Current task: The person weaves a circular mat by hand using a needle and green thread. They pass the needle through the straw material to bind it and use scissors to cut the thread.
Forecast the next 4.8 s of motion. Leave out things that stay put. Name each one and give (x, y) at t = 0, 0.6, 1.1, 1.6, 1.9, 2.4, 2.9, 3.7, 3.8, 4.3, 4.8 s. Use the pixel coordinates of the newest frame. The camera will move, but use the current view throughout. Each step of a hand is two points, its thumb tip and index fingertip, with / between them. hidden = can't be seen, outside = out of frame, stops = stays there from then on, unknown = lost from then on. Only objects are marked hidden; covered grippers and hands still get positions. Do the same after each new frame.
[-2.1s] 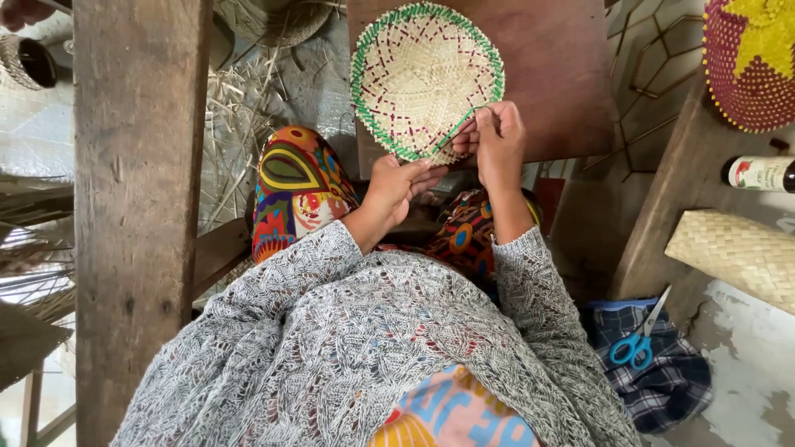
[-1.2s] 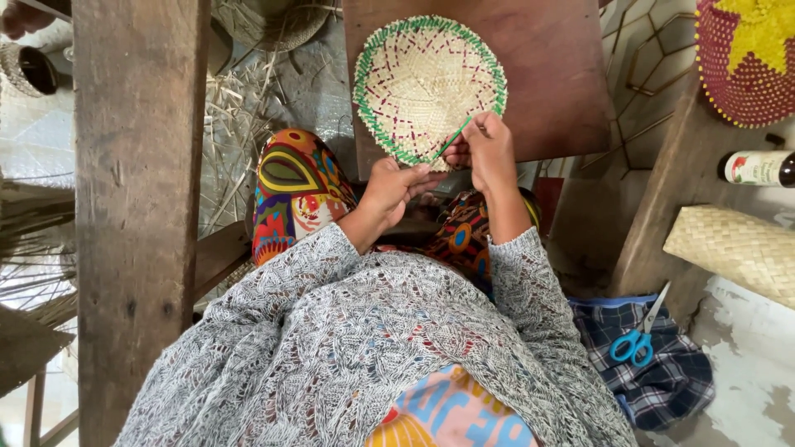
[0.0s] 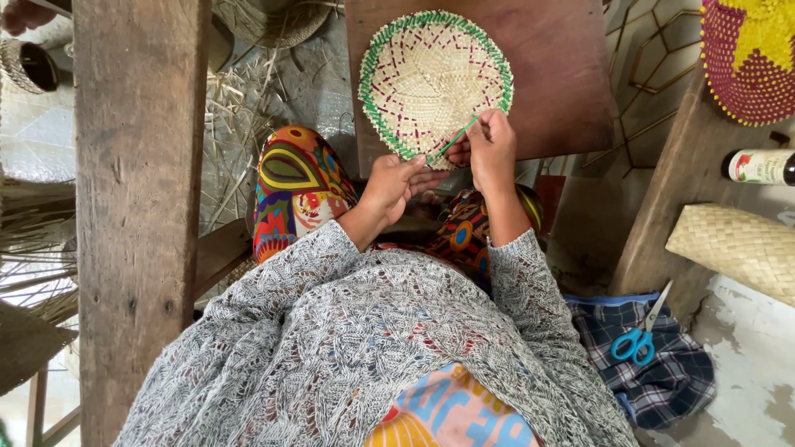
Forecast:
round woven straw mat with green rim: (436, 89) (439, 90) (442, 90) (441, 93) (442, 94) (438, 91) (435, 90) (438, 88) (439, 83) (455, 96) (446, 89)
green thread strand: (456, 138) (457, 141) (448, 148) (442, 155) (432, 166) (428, 156) (431, 150) (438, 148) (441, 146) (465, 152) (464, 156)
left hand: (427, 155)/(423, 161) (424, 157)/(425, 161) (428, 159)/(426, 161) (432, 166)/(427, 162) (430, 168)/(423, 165) (426, 166)/(423, 162) (425, 165)/(422, 162) (429, 163)/(427, 159) (431, 156)/(429, 158) (462, 174)/(455, 175) (461, 162)/(453, 152)
right hand: (474, 123)/(471, 127) (471, 130)/(476, 132) (455, 139)/(463, 136) (447, 156)/(450, 142) (442, 174)/(448, 170) (437, 146)/(446, 141) (446, 142)/(450, 133) (449, 120)/(460, 110) (459, 147)/(459, 161) (440, 186)/(439, 197) (468, 171)/(481, 159)

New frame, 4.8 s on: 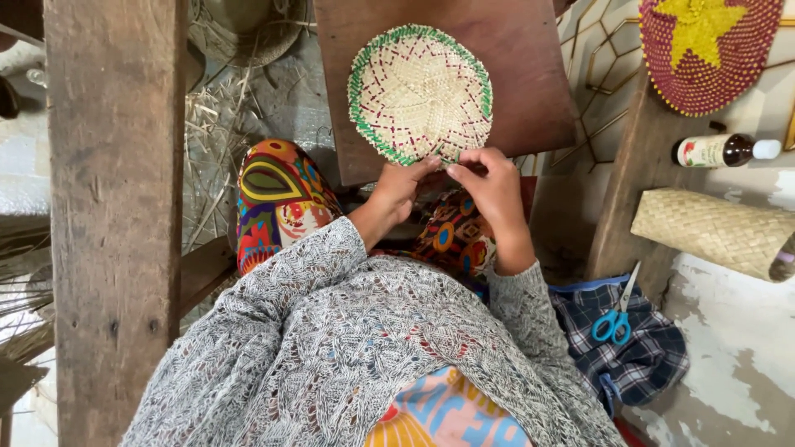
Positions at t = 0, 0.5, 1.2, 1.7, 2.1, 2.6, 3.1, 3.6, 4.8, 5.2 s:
green thread strand: (442, 156) (441, 147) (440, 155) (439, 154) (433, 170) (418, 189) (422, 180) hidden hidden (425, 178)
left hand: (439, 164)/(430, 155) (436, 160)/(427, 154) (437, 170)/(429, 170) (433, 160)/(430, 180) (439, 162)/(438, 164) (438, 163)/(437, 164) (428, 158)/(430, 163) (434, 168)/(424, 178) (422, 167)/(418, 180) (419, 156)/(403, 163)
right hand: (447, 170)/(458, 158) (444, 143)/(458, 144) (417, 190)/(417, 194) (436, 172)/(428, 180) (427, 183)/(418, 191) (412, 215)/(409, 222) (411, 217)/(407, 223) (434, 158)/(434, 156) (442, 165)/(425, 161) (439, 184)/(435, 191)

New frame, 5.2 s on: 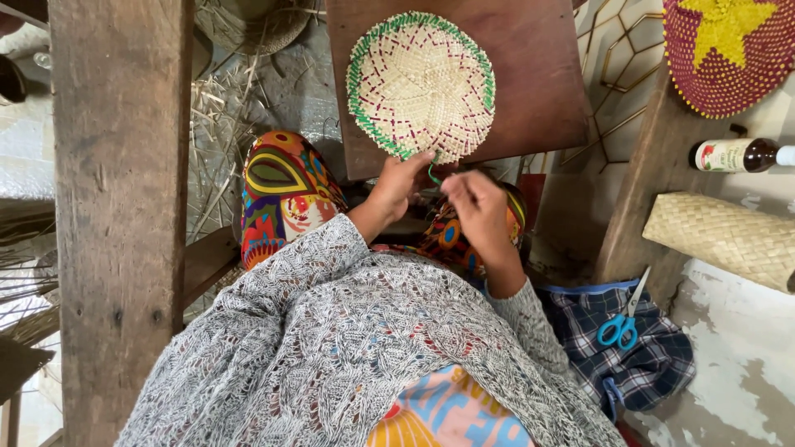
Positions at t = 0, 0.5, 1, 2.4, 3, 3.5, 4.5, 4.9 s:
round woven straw mat with green rim: (421, 87) (420, 85) (421, 86) (436, 96) (414, 81) stops
left hand: (427, 151)/(410, 158) (429, 144)/(412, 158) (448, 140)/(441, 162) (441, 161)/(434, 167) (428, 128)/(425, 155) (431, 163)/(438, 162) (427, 141)/(441, 154) (439, 171)/(441, 166)
right hand: (446, 181)/(443, 188) (457, 186)/(439, 181) (430, 199)/(414, 191) (420, 206)/(411, 198) (439, 191)/(436, 184) (411, 202)/(412, 198) (425, 215)/(417, 200) (462, 197)/(463, 189)

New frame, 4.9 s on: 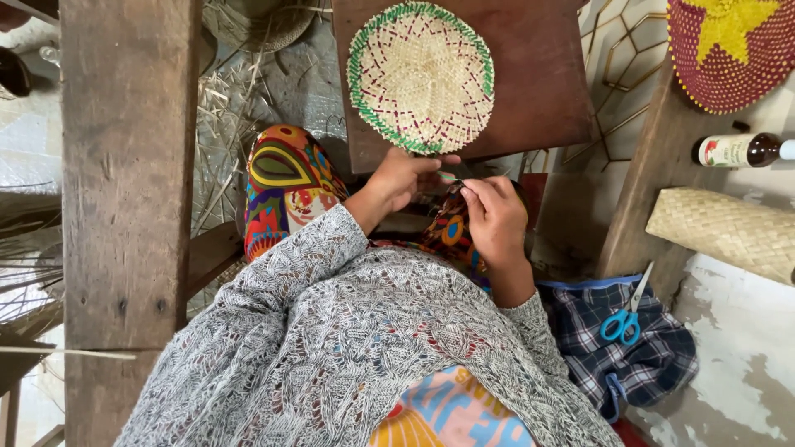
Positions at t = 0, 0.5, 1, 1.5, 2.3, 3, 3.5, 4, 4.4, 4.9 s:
round woven straw mat with green rim: (421, 78) (416, 74) (418, 75) (418, 78) (416, 80) (403, 82) (408, 82) (409, 85) (407, 85) (404, 81)
green thread strand: (445, 175) (450, 174) (428, 170) (422, 171) (432, 179) (429, 183) (425, 188) (434, 181) (437, 181) (436, 169)
left hand: (442, 164)/(444, 159) (433, 151)/(436, 148) (428, 138)/(447, 148) (433, 149)/(446, 154) (440, 147)/(437, 148) (445, 139)/(443, 145) (445, 150)/(442, 142) (435, 158)/(434, 147) (440, 161)/(435, 154) (451, 149)/(446, 142)
right hand: (465, 189)/(466, 181) (467, 183)/(466, 180) (432, 191)/(427, 183) (421, 193)/(415, 184) (438, 166)/(443, 163) (436, 166)/(441, 160) (434, 162)/(438, 158) (443, 156)/(446, 153) (443, 156)/(446, 157) (436, 172)/(436, 171)

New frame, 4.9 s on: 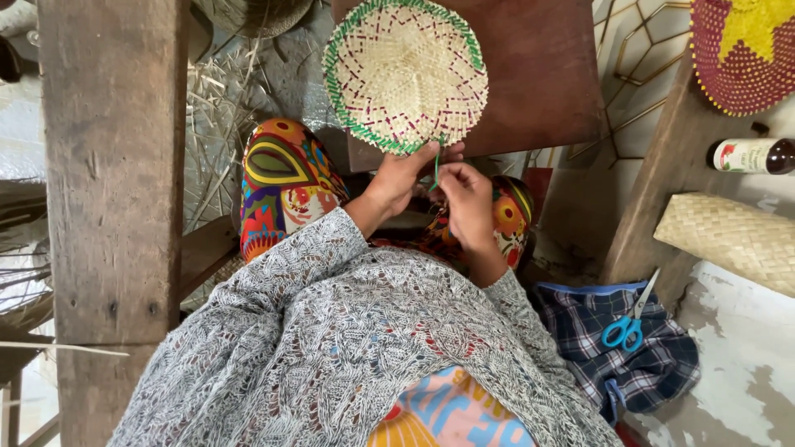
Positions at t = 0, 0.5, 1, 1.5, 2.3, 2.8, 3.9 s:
round woven straw mat with green rim: (405, 76) (408, 71) (407, 70) (412, 72) (414, 80) (419, 84) (403, 80)
green thread strand: (437, 168) (435, 163) (437, 150) (445, 155) (452, 163) stops
left hand: (453, 149)/(448, 141) (437, 133)/(437, 141) (434, 132)/(435, 150) (439, 164)/(432, 158) (450, 180)/(435, 182) (449, 187)/(439, 162) (449, 176)/(440, 153)
right hand: (437, 171)/(437, 170) (470, 151)/(471, 151) (452, 159)/(458, 154) (454, 164)/(462, 152) (462, 173)/(462, 166) (465, 166)/(461, 163) (446, 179)/(458, 152)

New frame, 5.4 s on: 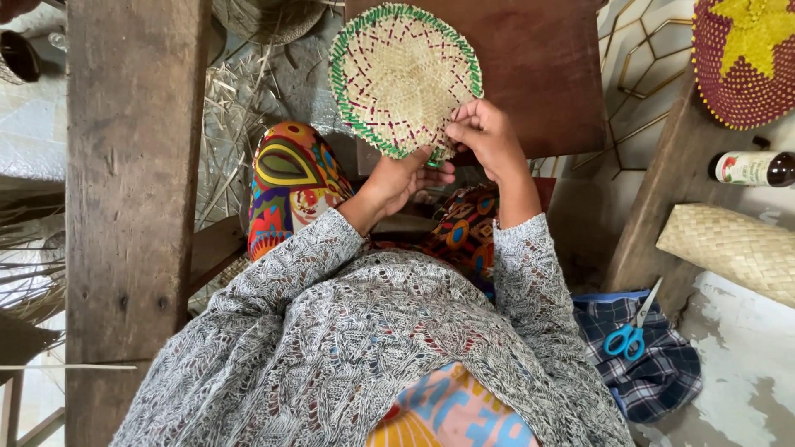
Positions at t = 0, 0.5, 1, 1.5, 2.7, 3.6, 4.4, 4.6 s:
green thread strand: (436, 158) (438, 159) (441, 157) (434, 157) hidden hidden (416, 151) (416, 150)
long metal needle: (455, 119) (453, 128) (482, 102) (484, 104) (438, 118) (431, 99) stops
left hand: (428, 140)/(451, 155) (428, 152)/(433, 147) (431, 156)/(443, 159) (434, 188)/(429, 203) (419, 153)/(417, 155) (418, 168)/(419, 165) (405, 155)/(411, 149) (405, 152)/(410, 146)
right hand: (448, 126)/(455, 115) (441, 147)/(445, 130) (458, 128)/(463, 119) (448, 134)/(460, 118) (440, 127)/(446, 119) (437, 127)/(443, 123) (418, 166)/(424, 166) (411, 176)/(418, 162)

